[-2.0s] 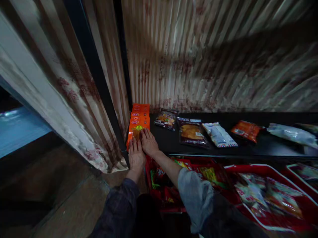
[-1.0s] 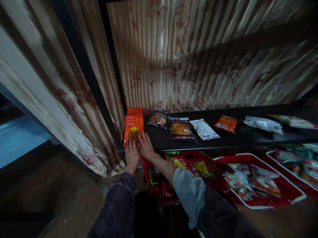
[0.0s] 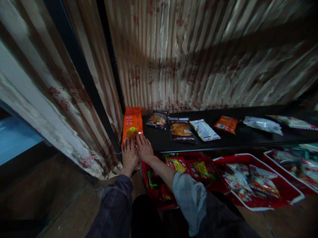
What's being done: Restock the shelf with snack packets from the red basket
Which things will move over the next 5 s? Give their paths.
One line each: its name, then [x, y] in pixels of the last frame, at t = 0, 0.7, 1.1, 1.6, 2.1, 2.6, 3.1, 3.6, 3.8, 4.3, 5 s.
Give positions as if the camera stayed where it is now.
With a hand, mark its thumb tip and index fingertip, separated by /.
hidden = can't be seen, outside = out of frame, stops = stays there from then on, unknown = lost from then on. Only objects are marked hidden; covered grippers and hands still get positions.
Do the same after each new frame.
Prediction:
left hand: [135, 147]/[132, 140] [136, 148]/[132, 140] [135, 149]/[134, 142] [153, 166]/[155, 158] [139, 153]/[136, 144] [133, 143]/[129, 137] [132, 141]/[127, 135] [131, 135]/[125, 131] stops
right hand: [137, 146]/[137, 136] [138, 146]/[138, 137] [147, 150]/[144, 140] [163, 166]/[155, 157] [151, 154]/[147, 146] [138, 143]/[138, 134] [138, 143]/[139, 133] [139, 144]/[139, 134] [137, 138]/[140, 130] [138, 132]/[141, 129] [138, 135]/[142, 129]

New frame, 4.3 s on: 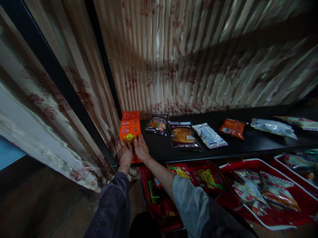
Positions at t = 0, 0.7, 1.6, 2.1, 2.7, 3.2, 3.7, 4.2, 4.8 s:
left hand: [128, 144]/[122, 139] [128, 141]/[122, 137] [129, 139]/[122, 135] [128, 138]/[122, 136] stops
right hand: [136, 139]/[139, 135] [136, 143]/[140, 135] [137, 139]/[142, 132] [137, 136]/[141, 130] stops

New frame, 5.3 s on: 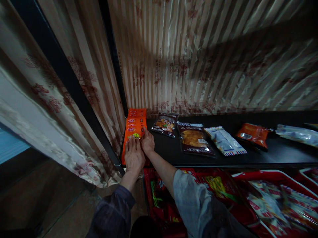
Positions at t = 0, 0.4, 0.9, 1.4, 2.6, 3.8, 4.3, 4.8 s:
left hand: [138, 149]/[136, 139] [139, 151]/[134, 141] [140, 151]/[134, 143] [141, 151]/[134, 143] [140, 151]/[135, 141] [134, 123]/[128, 119] [134, 121]/[129, 119] [134, 121]/[131, 119]
right hand: [144, 137]/[144, 129] [140, 138]/[139, 129] [130, 134]/[130, 129] [126, 136]/[125, 129] [129, 121]/[130, 116] [146, 127]/[147, 124] [146, 125]/[148, 122] [148, 122]/[148, 120]

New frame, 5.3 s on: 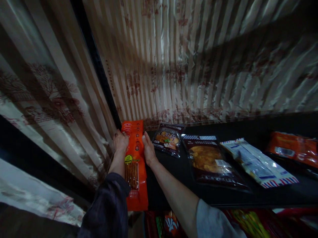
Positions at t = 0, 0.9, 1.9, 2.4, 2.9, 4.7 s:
left hand: [123, 133]/[120, 131] [123, 135]/[119, 131] [125, 133]/[123, 129] [125, 133]/[124, 130] [126, 133]/[126, 130] [133, 137]/[132, 136]

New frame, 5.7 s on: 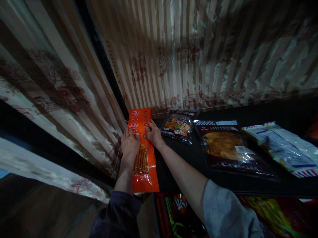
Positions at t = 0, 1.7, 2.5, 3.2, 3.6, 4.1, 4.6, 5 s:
left hand: [136, 133]/[130, 128] [137, 134]/[129, 128] [137, 134]/[129, 128] [137, 134]/[130, 128] [137, 133]/[132, 130] [133, 132]/[130, 129] [131, 144]/[128, 138] [132, 145]/[127, 139]

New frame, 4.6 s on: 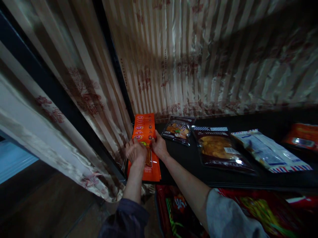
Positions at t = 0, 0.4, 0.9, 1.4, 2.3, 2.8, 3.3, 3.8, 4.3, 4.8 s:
left hand: [139, 143]/[136, 139] [139, 144]/[135, 140] [139, 144]/[135, 141] [139, 144]/[135, 142] [138, 141]/[136, 140] [136, 139]/[135, 140] [137, 143]/[135, 140] [138, 145]/[134, 142] [138, 145]/[136, 140] [143, 152]/[136, 146]
right hand: [153, 139]/[151, 130] [153, 139]/[152, 130] [153, 139]/[152, 131] [153, 140]/[154, 133] [154, 142]/[153, 135] [153, 140]/[154, 134] [152, 140]/[153, 134] [153, 142]/[155, 134] [151, 145]/[149, 138] [151, 144]/[149, 137]

